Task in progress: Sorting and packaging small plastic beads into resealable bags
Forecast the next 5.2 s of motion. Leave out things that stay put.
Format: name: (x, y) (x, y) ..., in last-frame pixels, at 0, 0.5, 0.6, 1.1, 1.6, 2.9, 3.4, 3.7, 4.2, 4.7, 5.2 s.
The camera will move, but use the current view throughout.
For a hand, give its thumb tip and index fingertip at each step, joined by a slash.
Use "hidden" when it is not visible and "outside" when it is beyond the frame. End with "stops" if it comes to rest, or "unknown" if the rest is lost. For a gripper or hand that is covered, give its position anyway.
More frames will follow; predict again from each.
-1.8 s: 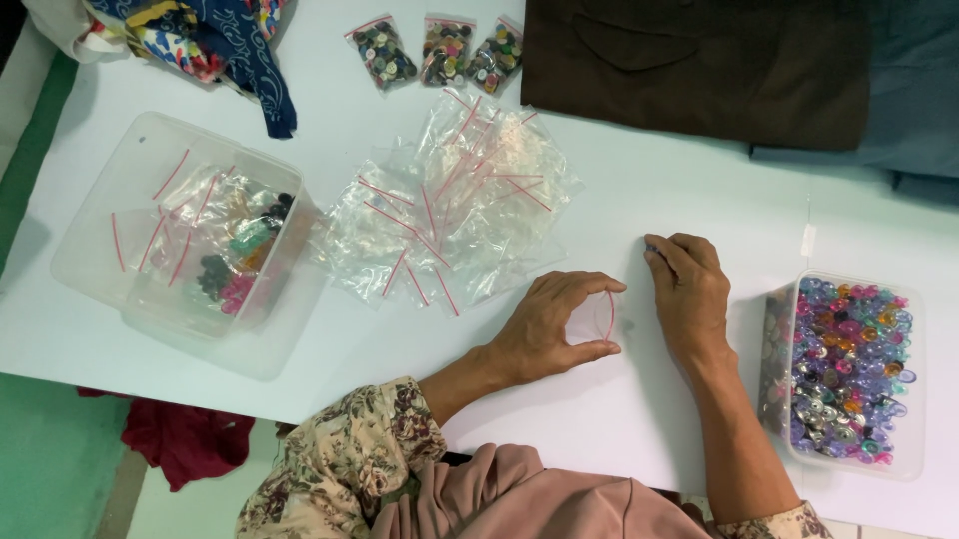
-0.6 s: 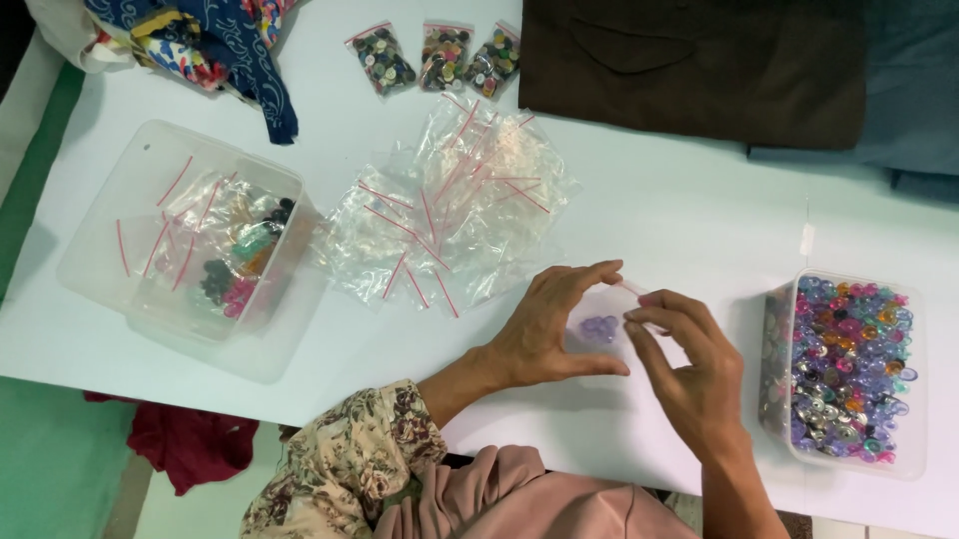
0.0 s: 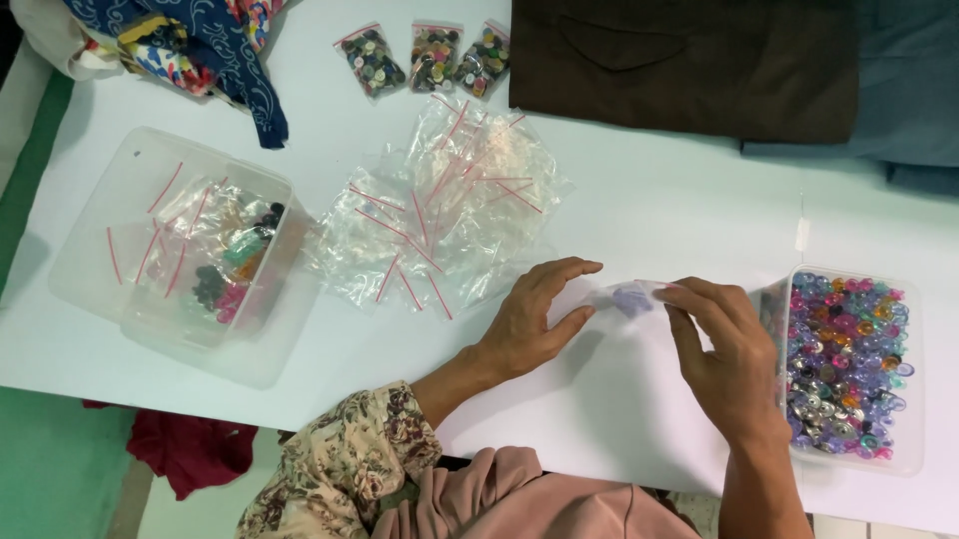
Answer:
small zip bag of purple beads: (632, 296) (612, 305) (621, 306) (651, 275) (657, 273) (658, 275) (654, 268) (637, 272) (642, 271) (647, 285) (647, 277)
left hand: (588, 311)/(594, 268) (606, 318)/(603, 293) (603, 312)/(596, 302) (646, 309)/(637, 288) (632, 311)/(635, 273) (624, 281)/(619, 286) (624, 281)/(616, 290) (628, 292)/(609, 291) (626, 295)/(618, 289) (622, 292)/(620, 281) (623, 286)/(621, 288)
right hand: (674, 302)/(663, 293) (648, 305)/(652, 258) (640, 303)/(651, 253) (644, 301)/(654, 276) (635, 298)/(637, 278) (642, 296)/(644, 302) (646, 289)/(648, 295) (644, 293)/(645, 298) (643, 297)/(643, 300) (634, 301)/(634, 297) (628, 302)/(629, 301)

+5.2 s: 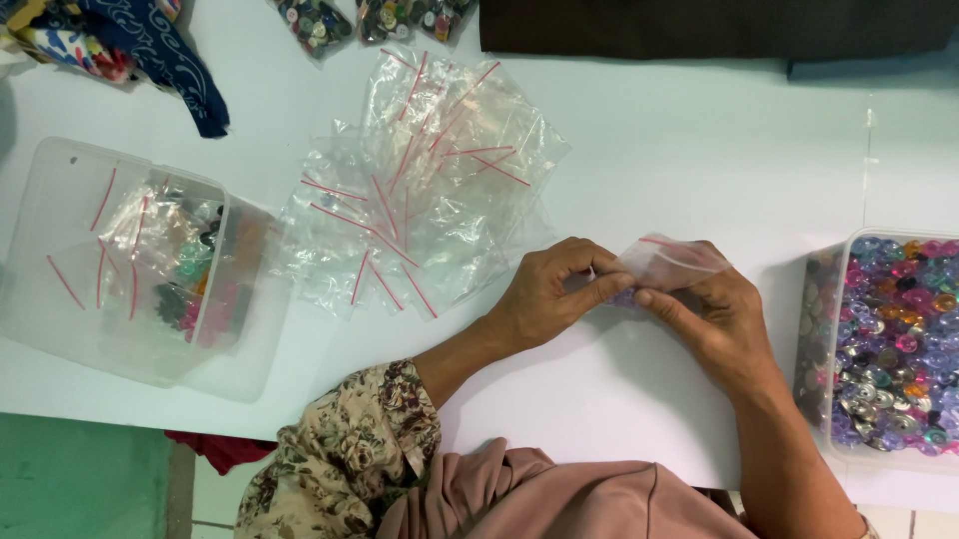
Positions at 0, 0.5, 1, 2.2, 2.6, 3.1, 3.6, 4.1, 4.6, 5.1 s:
small zip bag of purple beads: (656, 266) (657, 255) (653, 247) (651, 248) (648, 261) (646, 245) (645, 258) (654, 266) (642, 281) (632, 280)
right hand: (634, 296)/(636, 294) (652, 288)/(652, 295) (654, 283)/(651, 281) (632, 292)/(635, 281) (656, 283)/(664, 284) (649, 278)/(645, 273) (663, 280)/(664, 269) (647, 288)/(653, 275) (647, 290)/(653, 280) (614, 297)/(619, 282)

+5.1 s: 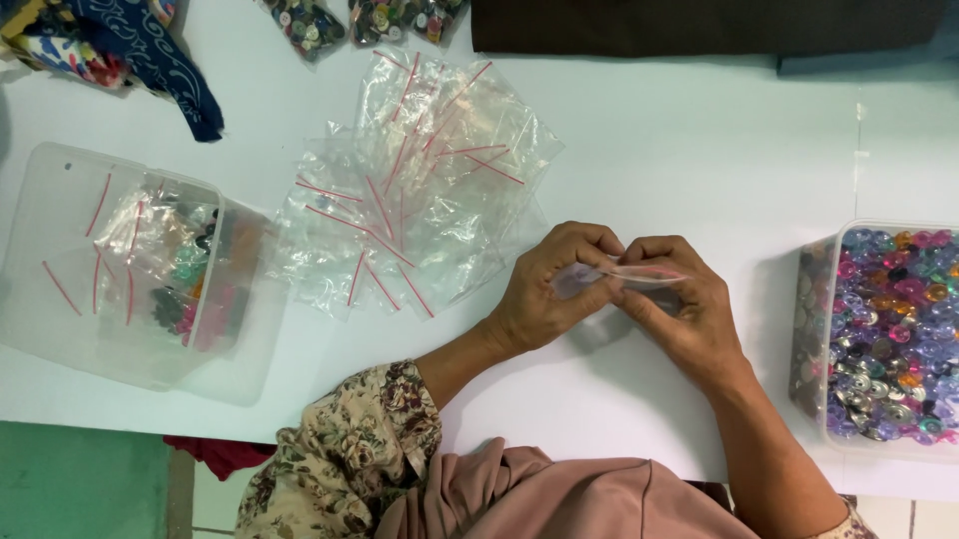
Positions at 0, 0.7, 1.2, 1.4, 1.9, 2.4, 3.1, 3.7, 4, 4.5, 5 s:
small zip bag of purple beads: (626, 275) (626, 269) (627, 270) (624, 274) (628, 286) (629, 288) (625, 282) (600, 277) (584, 280) (360, 281) (119, 269)
left hand: (618, 281)/(617, 271) (612, 269)/(605, 271) (617, 277)/(612, 260) (614, 273)/(611, 256) (614, 286)/(613, 281) (614, 289)/(613, 284) (614, 284)/(612, 284) (583, 259)/(584, 257) (570, 258)/(570, 255) (272, 296)/(268, 302) (29, 292)/(26, 293)
right hand: (609, 293)/(614, 278) (653, 273)/(655, 265) (654, 275)/(655, 268) (641, 283)/(645, 277) (648, 285)/(652, 279) (654, 286)/(657, 277) (606, 300)/(610, 285) (559, 307)/(564, 298) (555, 315)/(556, 309) (386, 315)/(382, 292) (141, 270)/(115, 223)

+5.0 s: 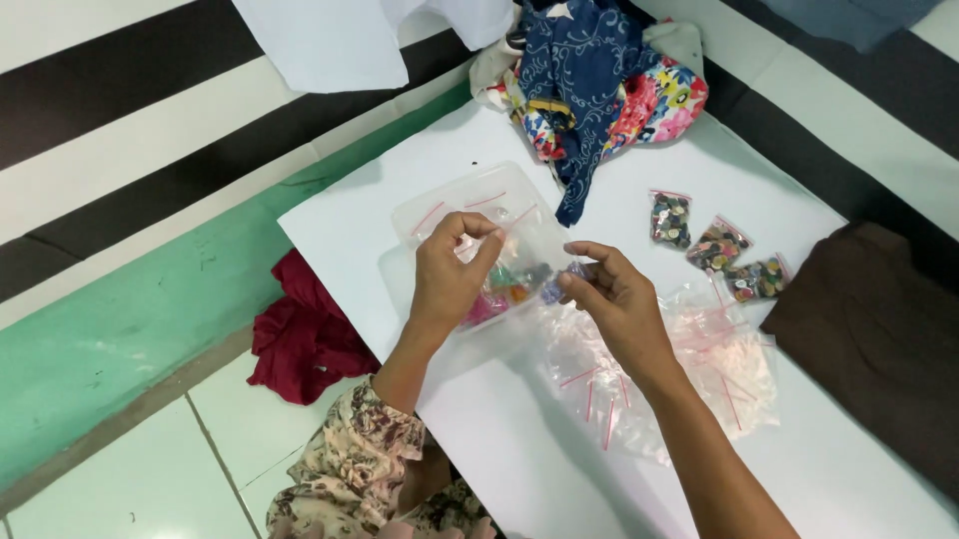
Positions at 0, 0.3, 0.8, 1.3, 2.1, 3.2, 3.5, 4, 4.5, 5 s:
small zip bag of purple beads: (532, 262) (509, 225) (524, 224) (531, 236) (544, 257) stops
left hand: (499, 237)/(492, 234) (486, 209)/(480, 207) (499, 224)/(499, 197) (625, 282)/(643, 275) outside outside outside outside outside outside
right hand: (564, 281)/(569, 247) (550, 241)/(547, 200) (556, 273)/(541, 256) (732, 415)/(721, 382) outside outside outside outside outside outside

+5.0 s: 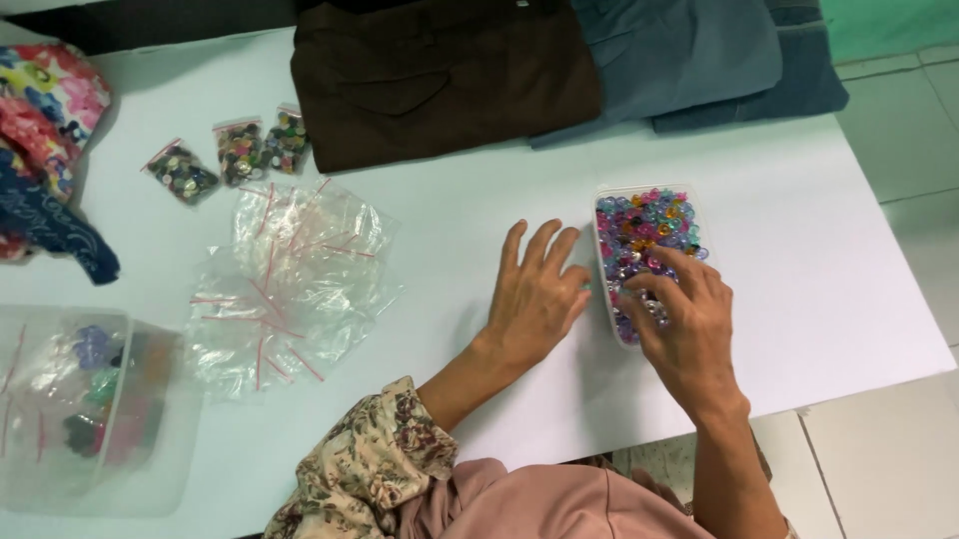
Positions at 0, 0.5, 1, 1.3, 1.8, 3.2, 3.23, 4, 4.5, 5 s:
left hand: (584, 295)/(579, 276) (484, 283)/(480, 271) (537, 263)/(537, 255) (648, 236)/(644, 226) (643, 237)/(640, 228) (492, 299)/(483, 293) (492, 299)/(483, 293) (486, 297)/(479, 291) (539, 268)/(536, 265) (650, 236)/(651, 236)
right hand: (625, 298)/(631, 287) (502, 280)/(501, 270) (557, 291)/(555, 274) (690, 241)/(690, 230) (674, 242)/(674, 238) (509, 300)/(506, 288) (508, 299)/(505, 287) (506, 299)/(502, 281) (567, 315)/(553, 307) (704, 242)/(695, 232)

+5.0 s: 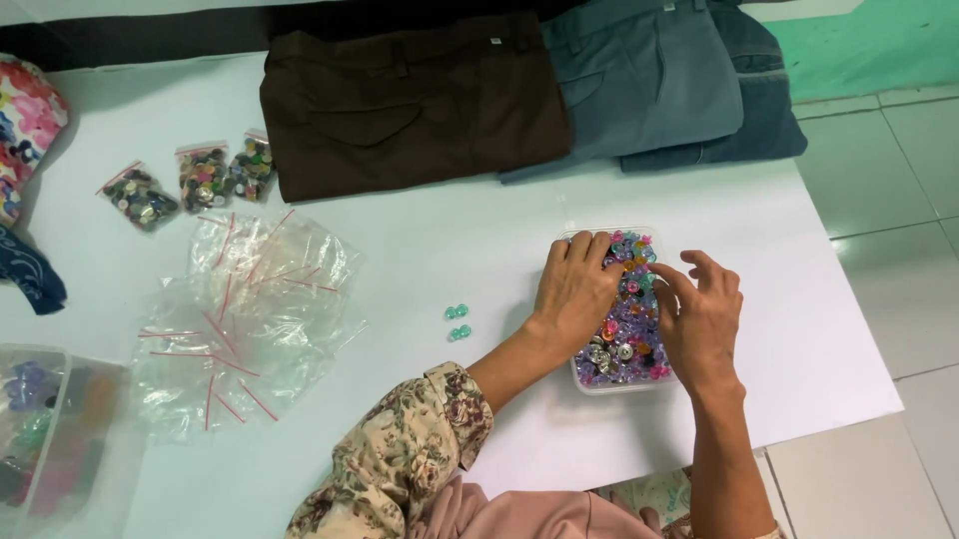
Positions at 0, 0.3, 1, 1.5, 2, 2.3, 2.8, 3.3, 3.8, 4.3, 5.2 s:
teal bead: hidden hidden hidden (536, 341) (454, 366) (458, 364) (459, 362) (459, 360) (459, 358) (459, 358) hidden
teal bead: hidden hidden hidden (565, 335) (468, 362) (468, 361) (470, 358) (472, 357) (472, 357) (472, 357) hidden
left hand: (609, 275)/(610, 275) (606, 276)/(605, 278) (611, 294)/(611, 288) (534, 348)/(531, 333) (453, 372)/(445, 361) (454, 369)/(448, 358) (457, 369)/(448, 353) (464, 370)/(452, 362) (621, 332)/(620, 319) (646, 293)/(642, 287) (554, 341)/(540, 329)
right hand: (661, 283)/(653, 273) (654, 286)/(651, 279) (646, 295)/(646, 285) (564, 346)/(567, 330) (476, 363)/(472, 354) (472, 363)/(469, 352) (473, 364)/(467, 348) (488, 387)/(477, 369) (666, 346)/(664, 329) (665, 314)/(664, 306) (593, 354)/(601, 342)

